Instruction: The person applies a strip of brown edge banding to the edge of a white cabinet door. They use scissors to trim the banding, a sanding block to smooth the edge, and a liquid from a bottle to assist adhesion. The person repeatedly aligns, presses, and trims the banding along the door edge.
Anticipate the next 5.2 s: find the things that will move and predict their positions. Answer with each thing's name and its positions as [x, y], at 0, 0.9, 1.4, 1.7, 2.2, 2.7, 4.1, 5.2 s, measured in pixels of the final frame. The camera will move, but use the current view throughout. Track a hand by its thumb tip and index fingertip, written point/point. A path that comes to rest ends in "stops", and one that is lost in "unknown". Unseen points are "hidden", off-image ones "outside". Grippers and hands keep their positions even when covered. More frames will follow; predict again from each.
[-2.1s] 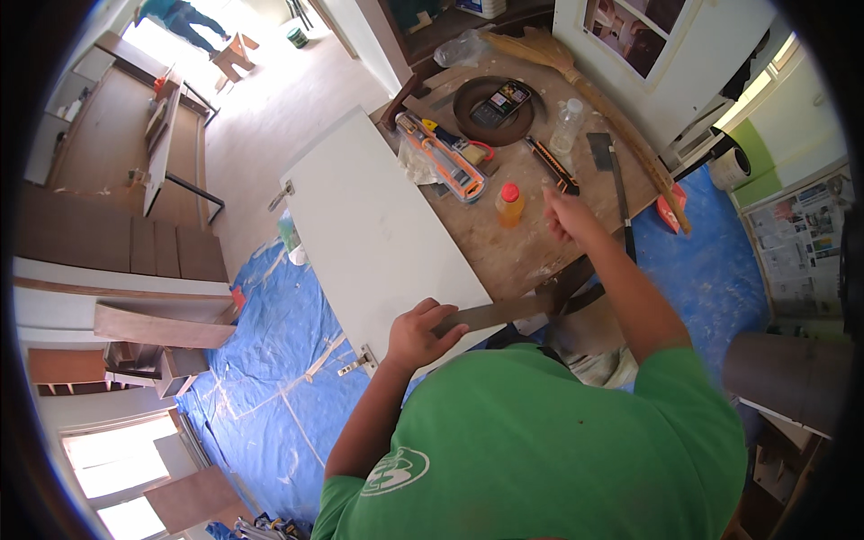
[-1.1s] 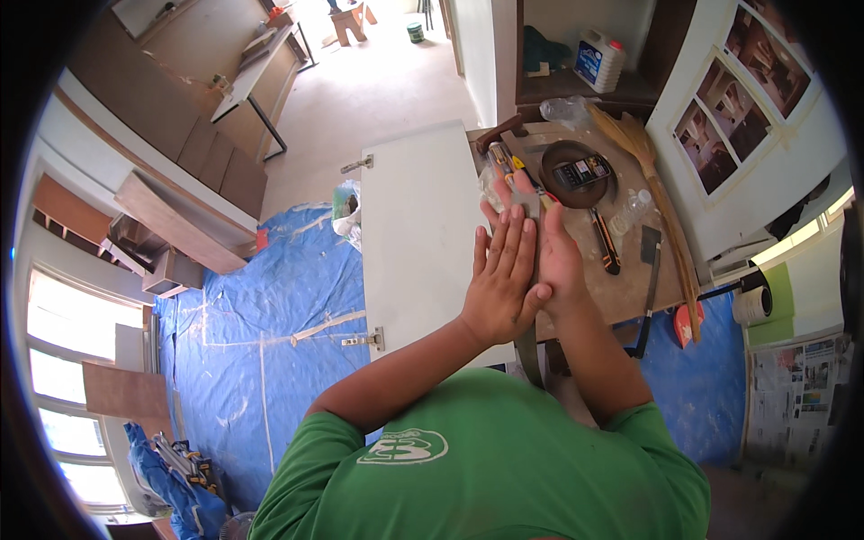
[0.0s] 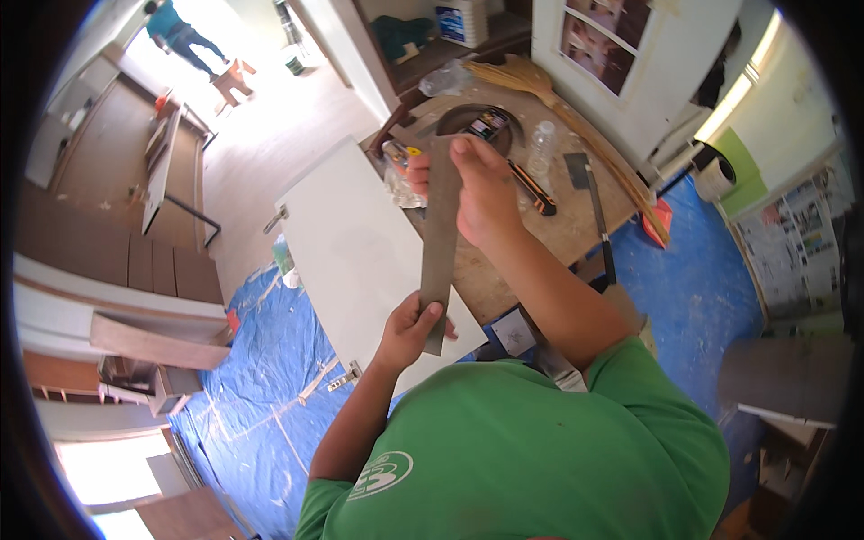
brown edge banding strip: [439, 243] [446, 235] [425, 227] [435, 205] [445, 193] [428, 191] [470, 233] [429, 251]
left hand: [424, 292]/[438, 301] [438, 296]/[439, 312] [426, 288]/[430, 301] [434, 289]/[439, 299] [428, 302]/[434, 310] [420, 293]/[428, 301] [391, 334]/[378, 312] [332, 335]/[310, 309]
right hand: [457, 140]/[435, 151] [460, 147]/[442, 161] [423, 226]/[414, 239] [431, 223]/[418, 227] [454, 174]/[431, 188] [434, 247]/[411, 256] [580, 136]/[513, 128] [544, 169]/[523, 166]

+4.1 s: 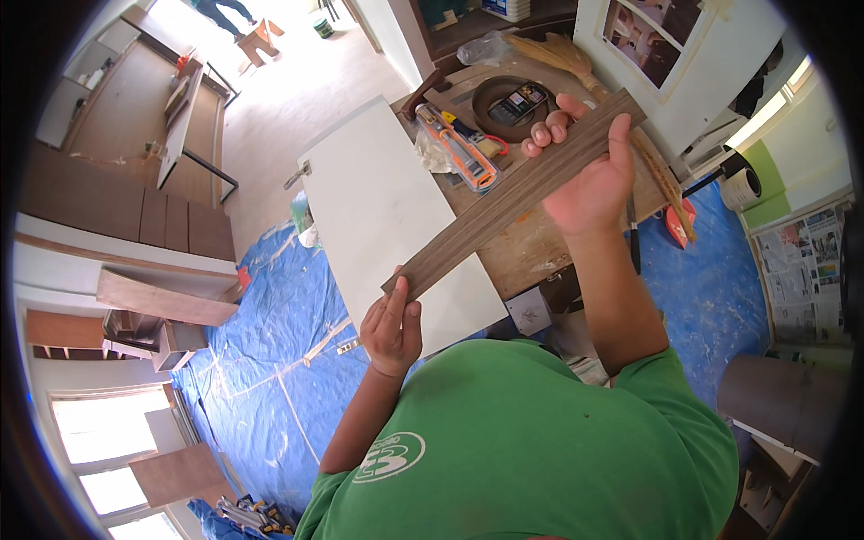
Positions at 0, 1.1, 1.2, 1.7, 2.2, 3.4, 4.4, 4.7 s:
brown edge banding strip: [510, 200] [462, 216] [461, 217] [467, 243] [467, 294] [491, 261] [557, 241] [555, 244]
amber glue bottle with red cap: [509, 201] [509, 201] [509, 201] [509, 201] [509, 201] [609, 193] [599, 213] [577, 218]
left hand: [413, 300]/[403, 276] [350, 297]/[328, 269] [350, 296]/[328, 268] [377, 303]/[355, 279] [391, 311]/[385, 313] [422, 283]/[425, 282] [507, 260]/[501, 257] [499, 269]/[495, 266]
right hand: [630, 117]/[564, 98] [587, 146]/[566, 140] [588, 147]/[568, 142] [578, 174]/[568, 170] [540, 228]/[543, 234] [616, 195]/[604, 190] [622, 223]/[623, 215] [603, 230]/[605, 223]

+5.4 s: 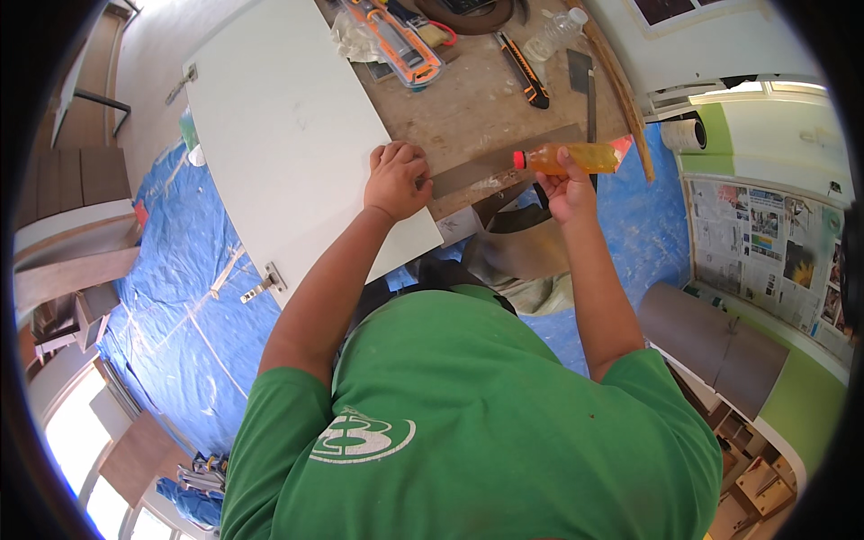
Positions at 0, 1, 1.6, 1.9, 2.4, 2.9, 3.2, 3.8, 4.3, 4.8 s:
amber glue bottle with red cap: [568, 159] [565, 157] [625, 143] [625, 140] [622, 136] [609, 126] stops
right hand: [561, 149]/[557, 149] [556, 153]/[558, 146] [625, 132]/[624, 134] [623, 128]/[622, 131] [620, 126]/[619, 129] [596, 120]/[604, 120] [586, 125]/[595, 124] stops

